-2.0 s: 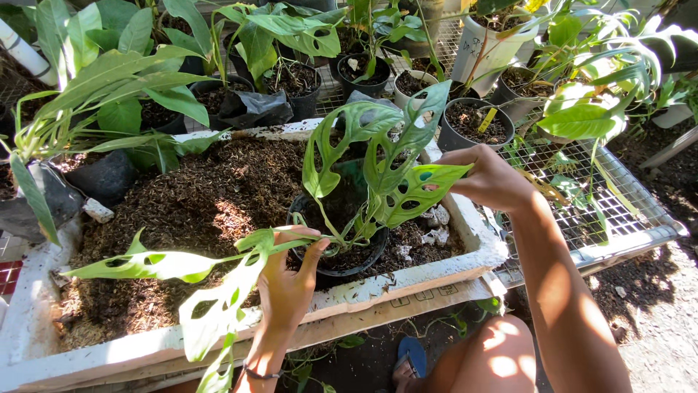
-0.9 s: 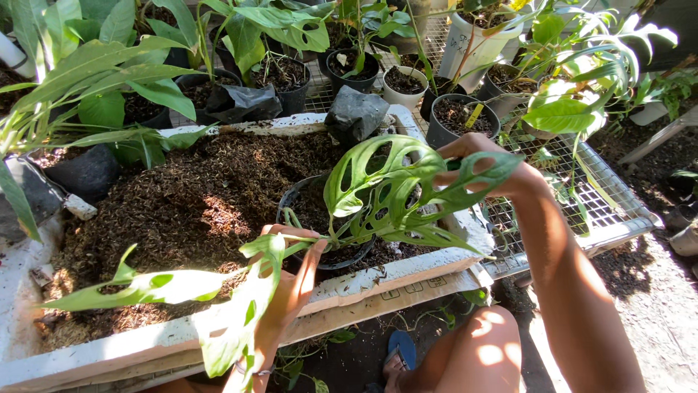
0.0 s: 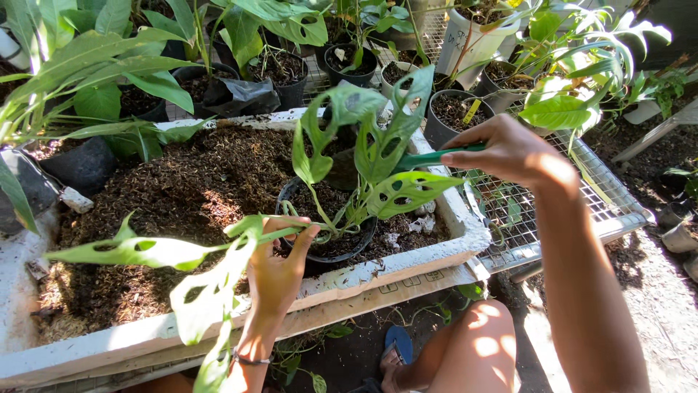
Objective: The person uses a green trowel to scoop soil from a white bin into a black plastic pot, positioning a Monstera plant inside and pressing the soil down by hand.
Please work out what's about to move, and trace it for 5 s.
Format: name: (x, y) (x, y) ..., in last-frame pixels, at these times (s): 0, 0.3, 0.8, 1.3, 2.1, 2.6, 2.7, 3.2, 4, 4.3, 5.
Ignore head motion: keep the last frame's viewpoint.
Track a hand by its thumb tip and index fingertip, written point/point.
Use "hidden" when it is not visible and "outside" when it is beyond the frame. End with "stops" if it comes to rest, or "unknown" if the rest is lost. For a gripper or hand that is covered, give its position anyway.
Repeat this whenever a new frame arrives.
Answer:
green trowel: (387, 164) (382, 168) (381, 171) (373, 174) (374, 168) (396, 159) (395, 160) (378, 175) (372, 174) (393, 169) (409, 116)
Monstera plant with holey leaves: (334, 202) (333, 209) (331, 207) (324, 207) (317, 187) (329, 169) (328, 175) (336, 210) (350, 258) (349, 235) (339, 190)
left hand: (317, 225)/(309, 220) (323, 232)/(313, 229) (320, 229)/(308, 228) (322, 225)/(311, 227) (313, 214)/(305, 212) (319, 201)/(308, 194) (314, 207)/(306, 200) (326, 228)/(315, 220) (323, 249)/(318, 242) (320, 246)/(317, 240) (312, 219)/(307, 212)
right hand: (450, 166)/(449, 160) (431, 164)/(429, 160) (426, 145)/(425, 143) (431, 167)/(421, 164) (436, 162)/(428, 160) (435, 157)/(426, 157) (429, 156)/(421, 155) (430, 158)/(421, 151) (412, 168)/(411, 169) (435, 165)/(426, 161) (455, 130)/(447, 124)

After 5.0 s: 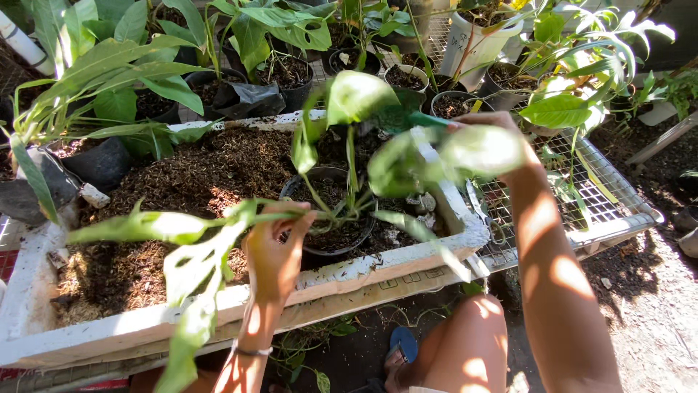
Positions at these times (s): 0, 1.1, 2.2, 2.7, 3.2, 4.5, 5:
green trowel: (408, 118) (405, 234) (423, 206) (409, 199) (412, 208) (412, 208) (409, 202)
Monstera plant with holey leaves: (333, 186) (325, 167) (329, 140) stops
left hand: (312, 216)/(307, 209) (317, 199)/(310, 195) (327, 237)/(308, 210) (332, 225)/(327, 198) (272, 229)/(260, 203) (322, 255)/(310, 214) (278, 237)/(270, 210)
right hand: (453, 131)/(446, 126) (448, 256)/(446, 261) (433, 223)/(435, 229) (422, 211)/(431, 222) (404, 231)/(409, 216) (352, 266)/(353, 231) (421, 219)/(435, 208)

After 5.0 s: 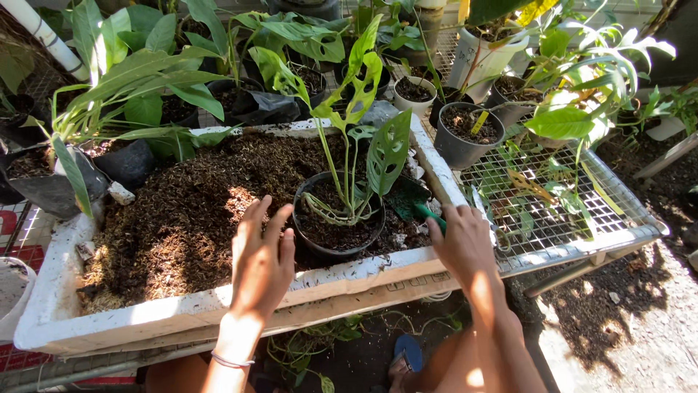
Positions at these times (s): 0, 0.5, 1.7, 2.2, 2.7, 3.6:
green trowel: (418, 206) (416, 206) (455, 203) (449, 201) (259, 191) (235, 240)
left hand: (295, 232)/(288, 208) (335, 235)/(301, 218) (347, 242)/(335, 207) (214, 247)/(226, 246) (174, 237)/(170, 214) (162, 249)/(166, 221)
right hand: (429, 222)/(443, 213) (429, 230)/(444, 237) (473, 234)/(487, 244) (471, 266)/(478, 262) (277, 216)/(285, 214) (252, 257)/(267, 271)

